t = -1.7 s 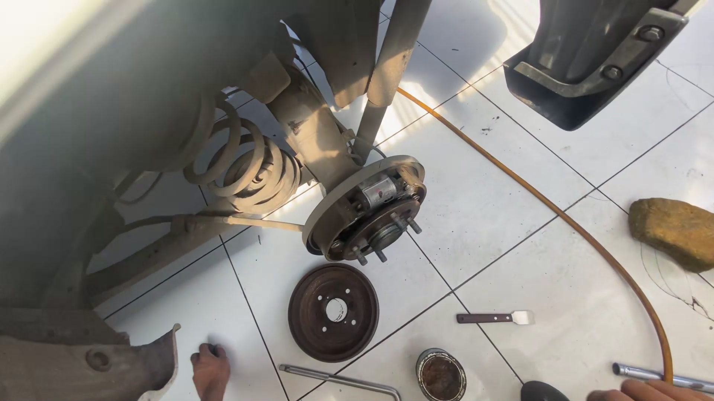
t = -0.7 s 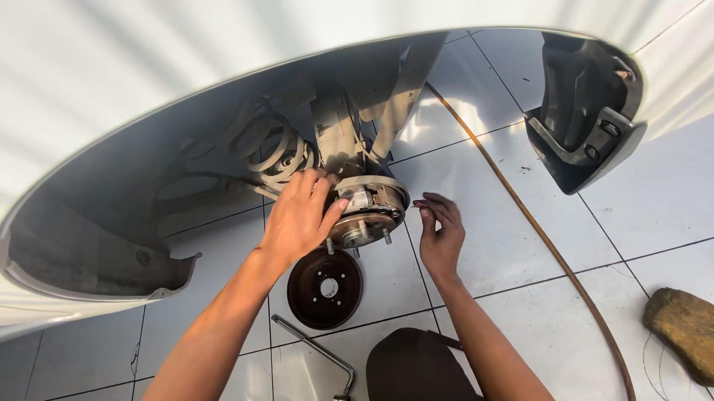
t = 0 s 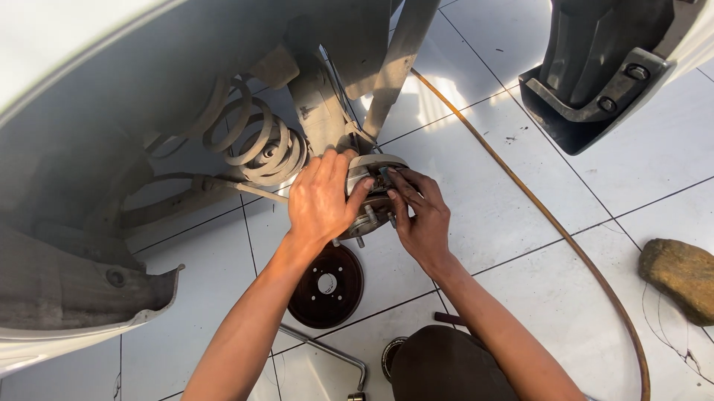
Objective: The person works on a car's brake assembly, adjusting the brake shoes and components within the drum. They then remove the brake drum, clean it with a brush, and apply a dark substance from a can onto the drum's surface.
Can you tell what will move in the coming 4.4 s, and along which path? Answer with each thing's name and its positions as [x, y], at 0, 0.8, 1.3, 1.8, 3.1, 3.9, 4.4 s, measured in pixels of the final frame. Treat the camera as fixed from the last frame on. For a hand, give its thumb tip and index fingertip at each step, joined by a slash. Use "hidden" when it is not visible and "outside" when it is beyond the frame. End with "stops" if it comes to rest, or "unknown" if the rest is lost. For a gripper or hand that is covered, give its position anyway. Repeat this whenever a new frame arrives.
small blue-green sandpaper piece: [387, 174] [409, 190] [402, 180] [409, 190] [416, 190] [411, 207] [408, 216]
right hand: [393, 194]/[394, 175] [414, 194]/[414, 183] [410, 193]/[407, 184] [414, 190]/[412, 182] [401, 199]/[409, 181] [392, 204]/[402, 179] [409, 214]/[405, 203]

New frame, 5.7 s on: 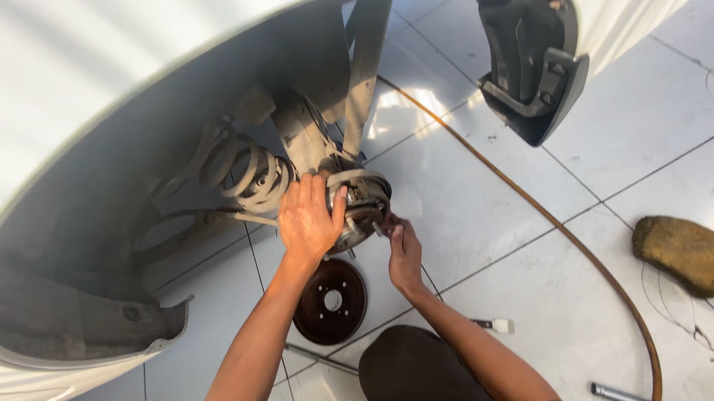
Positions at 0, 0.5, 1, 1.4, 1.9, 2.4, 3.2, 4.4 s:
small blue-green sandpaper piece: [386, 224] hidden hidden hidden [395, 207] hidden hidden [394, 207]
left hand: [344, 194]/[326, 183] [376, 197]/[353, 185] [361, 188]/[341, 181] [360, 193]/[340, 178] [349, 191]/[333, 177] stops

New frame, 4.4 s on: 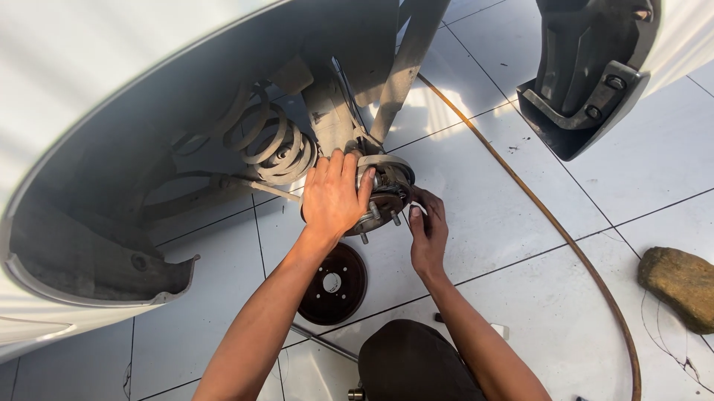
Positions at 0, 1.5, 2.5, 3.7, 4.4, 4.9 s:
small blue-green sandpaper piece: [412, 196] [409, 207] [419, 220] [403, 114] [405, 173] [409, 187]
left hand: [372, 170]/[357, 156] [373, 170]/[358, 157] [369, 168]/[356, 154] [352, 176]/[338, 158] [365, 166]/[350, 153] [361, 165]/[347, 156]
right hand: [412, 207]/[410, 195] [399, 218]/[406, 202] [406, 225]/[412, 219] [399, 112]/[406, 102] [406, 182]/[407, 173] [405, 192]/[405, 181]

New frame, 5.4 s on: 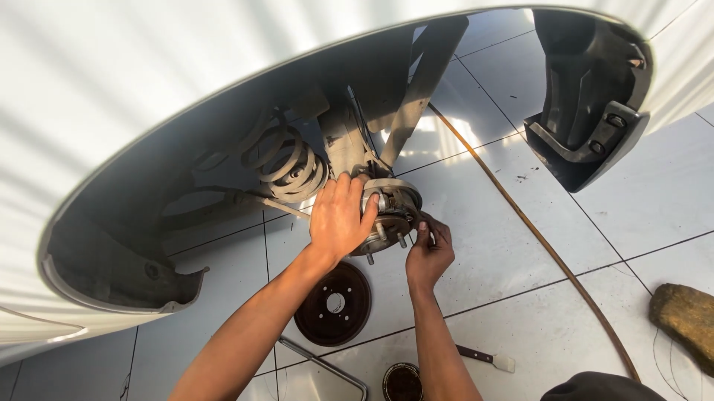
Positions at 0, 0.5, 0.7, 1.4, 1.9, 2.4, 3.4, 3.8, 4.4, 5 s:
small blue-green sandpaper piece: [421, 218] [407, 239] [411, 230] [415, 224] [411, 229] [406, 193] [419, 209] [406, 204] [403, 195] hidden
right hand: [421, 220]/[419, 215] [412, 232]/[410, 226] [410, 232]/[409, 224] [415, 230]/[416, 211] [414, 232]/[414, 208] [416, 221]/[404, 191] [417, 227]/[413, 199] [414, 222]/[409, 200] [417, 225]/[407, 197] [388, 240]/[393, 231]

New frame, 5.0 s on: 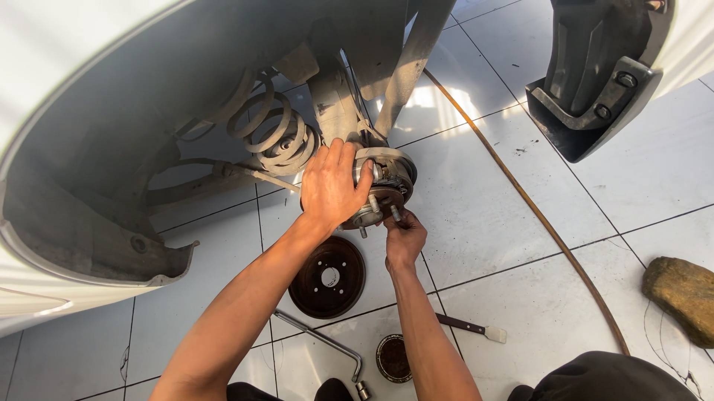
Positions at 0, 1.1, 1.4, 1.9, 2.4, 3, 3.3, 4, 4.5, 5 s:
small blue-green sandpaper piece: hidden [286, 164] [327, 189] [312, 201] [331, 184] [310, 198] [310, 199] [313, 199] [324, 189] [316, 201]
left hand: [370, 163]/[356, 153] [291, 181]/[285, 170] [318, 203]/[317, 185] [349, 221]/[319, 195] [359, 217]/[326, 185] [351, 222]/[318, 193] [346, 220]/[318, 196] [342, 215]/[318, 198] stops
right hand: [386, 216]/[391, 207] [313, 145]/[310, 138] [354, 164]/[358, 147] [362, 165]/[362, 144] [363, 170]/[365, 146] [365, 174]/[365, 142] [367, 176]/[366, 144] [366, 176]/[365, 136] [366, 179]/[370, 147] [365, 175]/[372, 144]

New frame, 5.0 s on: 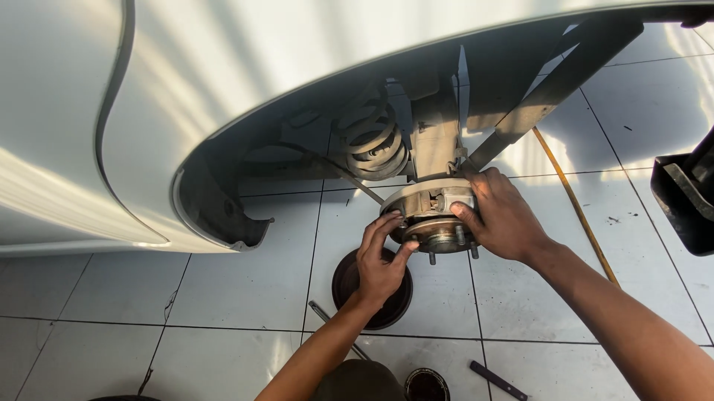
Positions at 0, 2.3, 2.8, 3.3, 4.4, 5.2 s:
small blue-green sandpaper piece: [396, 216] hidden hidden hidden [390, 203] hidden
right hand: [453, 204]/[466, 175] [441, 182]/[441, 160] [446, 181]/[444, 160] [429, 212]/[437, 169] [449, 201]/[463, 164] [448, 206]/[462, 170]

